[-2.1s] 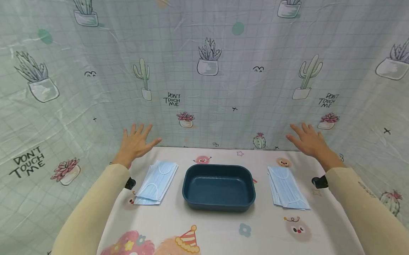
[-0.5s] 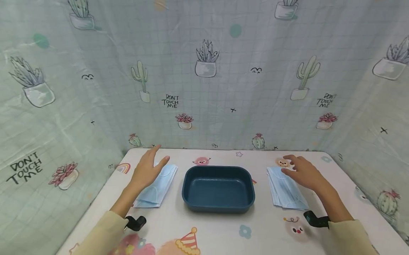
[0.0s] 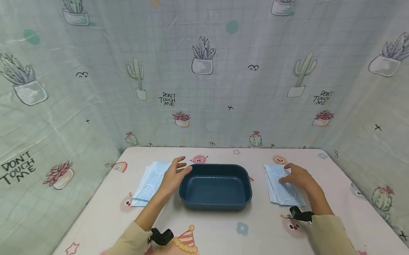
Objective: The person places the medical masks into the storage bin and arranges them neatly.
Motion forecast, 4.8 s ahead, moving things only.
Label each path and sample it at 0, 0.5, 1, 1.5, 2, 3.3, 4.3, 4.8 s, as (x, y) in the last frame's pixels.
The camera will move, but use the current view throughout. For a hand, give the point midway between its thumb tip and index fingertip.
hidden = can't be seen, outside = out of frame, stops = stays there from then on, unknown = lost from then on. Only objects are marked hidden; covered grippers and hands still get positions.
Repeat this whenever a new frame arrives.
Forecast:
left hand: (187, 162) (188, 169) (188, 172) stops

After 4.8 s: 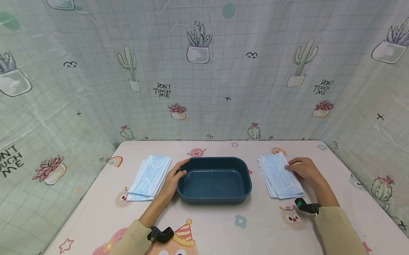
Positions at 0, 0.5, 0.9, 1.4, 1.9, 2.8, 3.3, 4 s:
light blue medical mask: (282, 175) (281, 172) (281, 168) (281, 162) (279, 155) (268, 150) (255, 151) (228, 151)
right hand: (288, 167) (283, 165) (284, 161) (282, 151) (281, 144) (271, 141) (258, 142) (228, 143)

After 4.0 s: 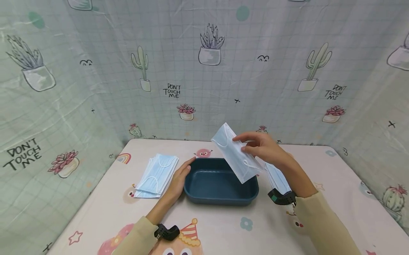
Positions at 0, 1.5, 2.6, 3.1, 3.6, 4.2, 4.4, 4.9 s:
light blue medical mask: (237, 153) (218, 186) stops
right hand: (237, 145) (214, 178) (214, 179) (216, 178) (214, 174) (225, 162) (234, 158) (262, 160)

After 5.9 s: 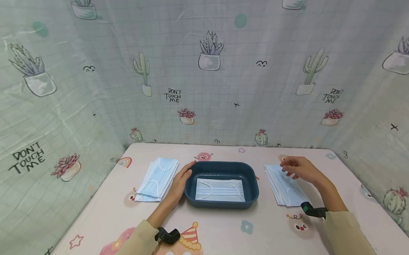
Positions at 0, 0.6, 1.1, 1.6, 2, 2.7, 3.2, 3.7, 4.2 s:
right hand: (280, 167) (286, 171) stops

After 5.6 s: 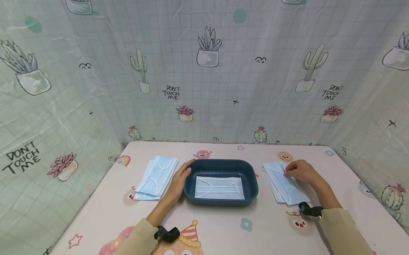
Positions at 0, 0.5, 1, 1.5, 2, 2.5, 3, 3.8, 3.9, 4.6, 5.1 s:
light blue medical mask: (288, 183) (288, 182) (286, 179) (287, 171) (285, 164) (282, 160) (280, 161) (275, 165) stops
right hand: (286, 173) (287, 169) (285, 166) (284, 159) (283, 153) (283, 149) (279, 152) (273, 153) (272, 154) stops

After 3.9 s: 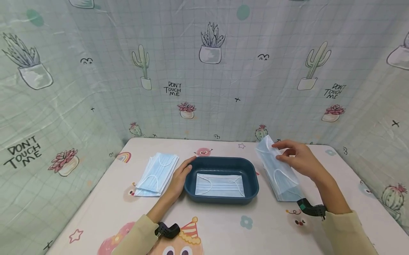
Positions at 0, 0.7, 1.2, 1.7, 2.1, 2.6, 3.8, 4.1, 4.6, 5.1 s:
light blue medical mask: (277, 165) (276, 165) (275, 165) (275, 167) (274, 168) (271, 170) (266, 168) (258, 163) (227, 170) (220, 180)
right hand: (274, 152) (274, 155) (273, 154) (272, 155) (271, 156) (267, 158) (263, 156) (254, 152) (221, 158) (211, 172)

